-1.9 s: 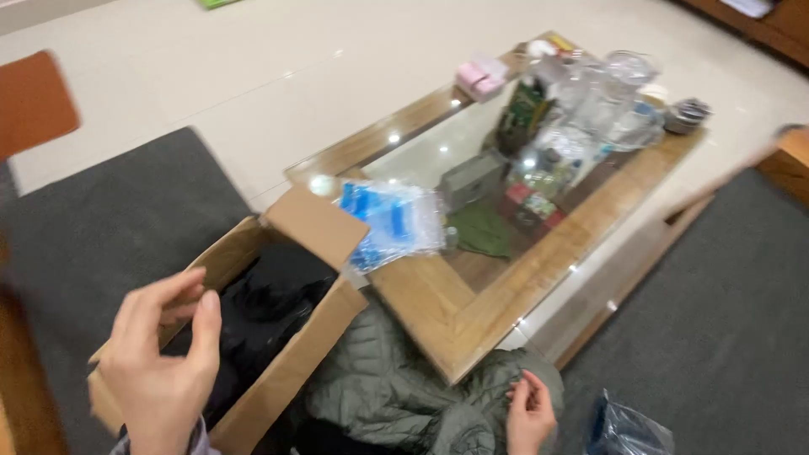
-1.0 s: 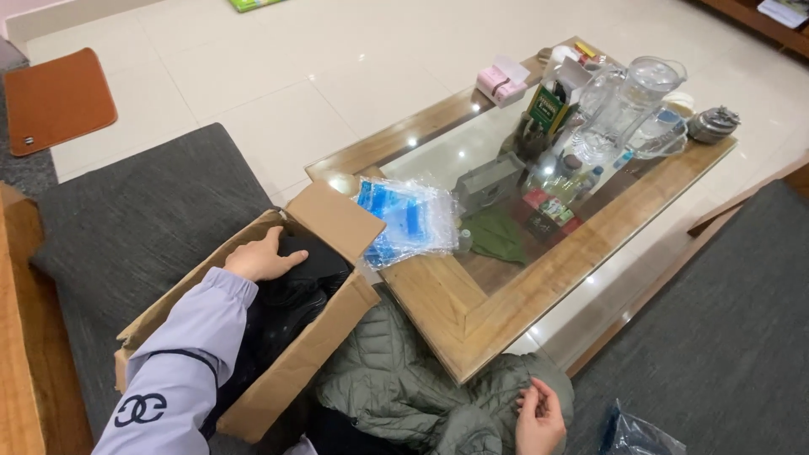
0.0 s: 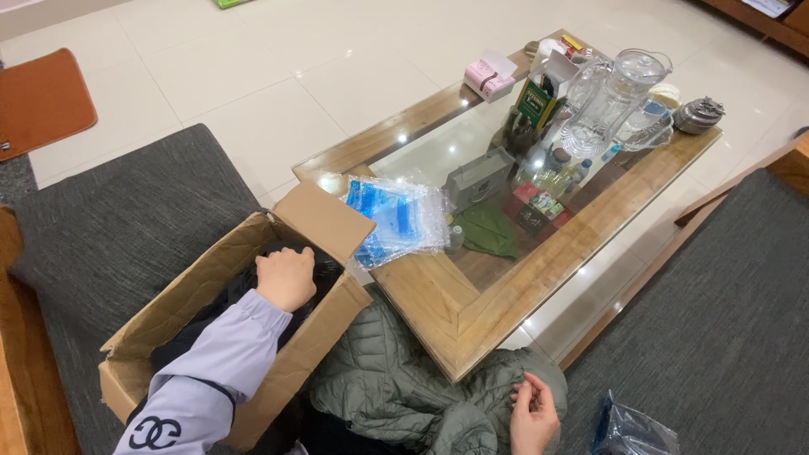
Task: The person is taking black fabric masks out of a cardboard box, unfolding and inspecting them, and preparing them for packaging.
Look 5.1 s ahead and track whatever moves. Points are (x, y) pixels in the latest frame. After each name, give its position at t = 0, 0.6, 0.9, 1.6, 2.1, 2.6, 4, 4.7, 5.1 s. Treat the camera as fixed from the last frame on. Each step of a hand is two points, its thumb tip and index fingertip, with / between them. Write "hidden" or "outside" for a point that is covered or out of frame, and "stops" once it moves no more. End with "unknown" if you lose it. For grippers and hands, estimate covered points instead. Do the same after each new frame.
stack of black fabric masks: (310, 269) (388, 245) (474, 339) (471, 328) (474, 328) (486, 312) (428, 314) (395, 319) (400, 322)
black fabric mask: hidden hidden hidden hidden hidden hidden (455, 309) (487, 307) (481, 308)
left hand: (298, 278)/(301, 270) (362, 270)/(386, 237) (466, 363)/(496, 345) (455, 327)/(478, 308) (446, 333)/(486, 300) (458, 346)/(437, 313) (445, 335)/(445, 320) (405, 337)/(400, 321) (408, 338)/(400, 333)
right hand: (528, 382)/(524, 375) (507, 357)/(496, 346) (509, 337)/(488, 324) (467, 338)/(476, 319) (471, 338)/(477, 318) (491, 325)/(502, 308) (465, 341)/(465, 334) (498, 326)/(497, 333) (492, 328)/(513, 317)

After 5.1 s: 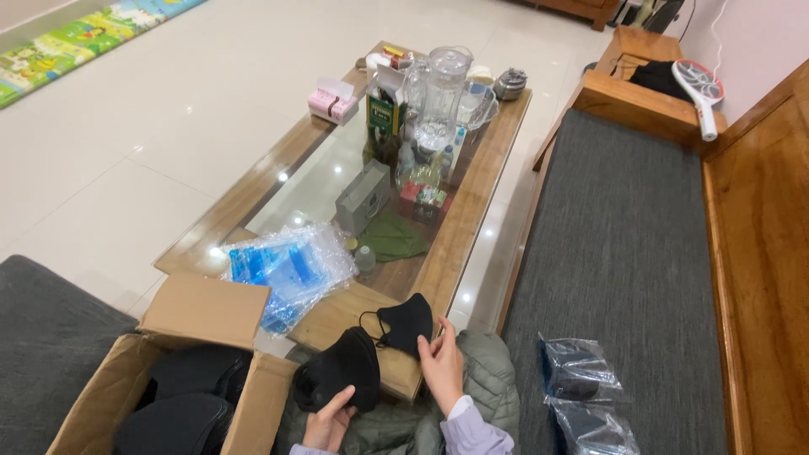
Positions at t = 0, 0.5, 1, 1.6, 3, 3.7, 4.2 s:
left hand: (353, 385)/(342, 384) (361, 378)/(348, 357) (362, 378)/(358, 368) stops
right hand: (423, 338)/(437, 317) (416, 341)/(427, 320) (416, 340)/(422, 319) (383, 355)/(378, 333) (375, 369)/(375, 341) (375, 369)/(375, 345) (374, 371)/(375, 369)

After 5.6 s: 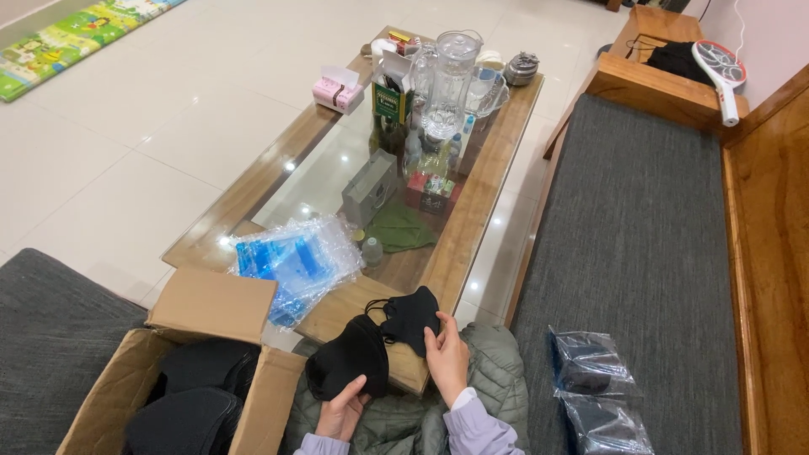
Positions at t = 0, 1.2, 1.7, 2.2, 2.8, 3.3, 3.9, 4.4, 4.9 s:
black fabric mask: hidden hidden (363, 349) (360, 349) (411, 319) stops
left hand: (364, 376)/(358, 362) (374, 379)/(365, 355) (364, 375)/(362, 361) (366, 376)/(359, 359) (354, 376)/(342, 354) (365, 377)/(354, 358) (363, 374)/(350, 355) (364, 374)/(350, 356) (375, 378)/(362, 356)
right hand: (429, 329)/(436, 315) (376, 347)/(371, 325) (368, 365)/(369, 354) (380, 367)/(377, 360) (427, 331)/(431, 341) (429, 336)/(439, 313) (427, 335)/(428, 322) (427, 335)/(427, 321) (391, 342)/(391, 321)

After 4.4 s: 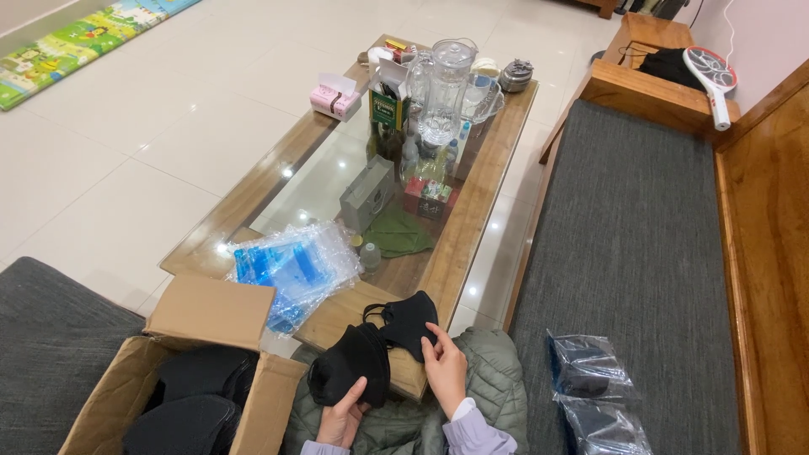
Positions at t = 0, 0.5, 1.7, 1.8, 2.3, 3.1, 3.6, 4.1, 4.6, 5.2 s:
black fabric mask: hidden hidden (360, 353) (360, 351) (406, 318) (411, 322) stops
left hand: (362, 379)/(348, 361) (373, 383)/(360, 362) (367, 379)/(358, 360) (366, 381)/(356, 360) (356, 379)/(353, 365) (366, 378)/(357, 363) (367, 376)/(356, 363) (364, 373)/(359, 360) (377, 381)/(364, 363) (377, 382)/(369, 361)
right hand: (425, 339)/(425, 326) (389, 346)/(389, 325) (379, 367)/(379, 359) (379, 366)/(376, 361) (425, 329)/(427, 331) (426, 332)/(429, 319) (426, 333)/(425, 321) (427, 332)/(425, 321) (385, 344)/(388, 324) (376, 358)/(382, 356)

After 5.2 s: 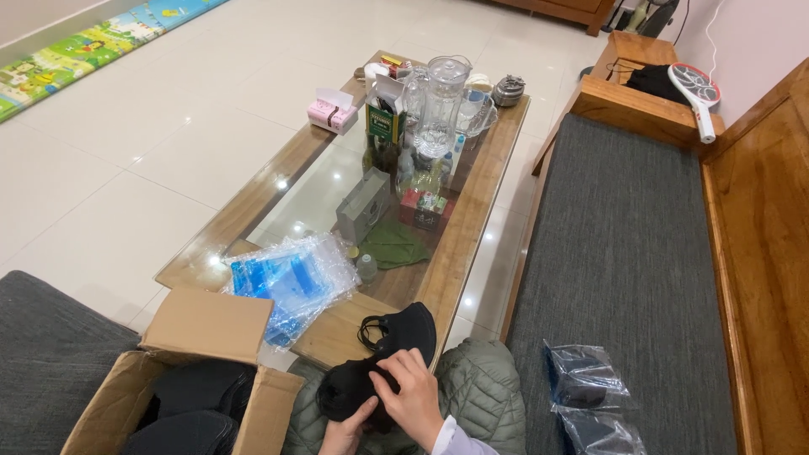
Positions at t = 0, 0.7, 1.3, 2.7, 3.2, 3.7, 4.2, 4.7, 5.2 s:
stack of black fabric masks: (355, 389) (347, 385) (335, 386) (347, 385) (354, 390) (358, 393) (357, 395) (345, 384) (345, 389)
black fabric mask: hidden (362, 366) (405, 336) stops
left hand: (373, 396)/(365, 375) (368, 395)/(357, 376) (346, 397)/(347, 383) (356, 392)/(348, 379) (370, 397)/(360, 376) (376, 401)/(363, 374) (378, 405)/(368, 377) (363, 392)/(358, 376) (365, 399)/(350, 376)
right hand: (373, 372)/(378, 370) (386, 379)/(377, 373) (425, 345)/(425, 343) (421, 347)/(422, 334) (379, 364)/(383, 339) (378, 369)/(375, 351) (375, 372)/(378, 371) (373, 389)/(374, 382) (389, 373)/(384, 370)

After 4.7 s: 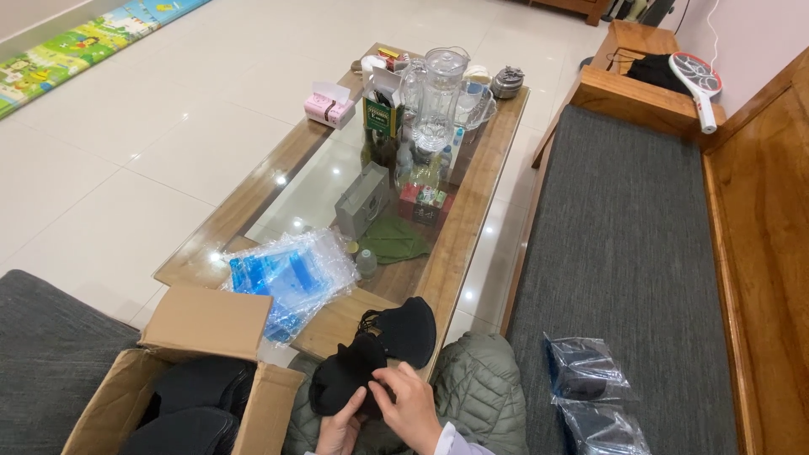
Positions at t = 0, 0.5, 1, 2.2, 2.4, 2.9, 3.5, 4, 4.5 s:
black fabric mask: (359, 361) (361, 365) (404, 330) stops
left hand: (363, 387)/(358, 370) (365, 394)/(350, 371) (349, 390)/(351, 377) (355, 392)/(349, 378) (359, 392)/(348, 378) (361, 392)/(356, 380) (376, 401)/(358, 373) (374, 398)/(359, 371) (361, 391)/(352, 371)
right hand: (373, 384)/(373, 377) (388, 368)/(384, 365) (422, 336)/(423, 335) (414, 343)/(424, 319) (414, 343)/(424, 319) (415, 339)/(422, 318) (376, 366)/(375, 344) (368, 375)/(377, 375) (370, 389)/(371, 382)

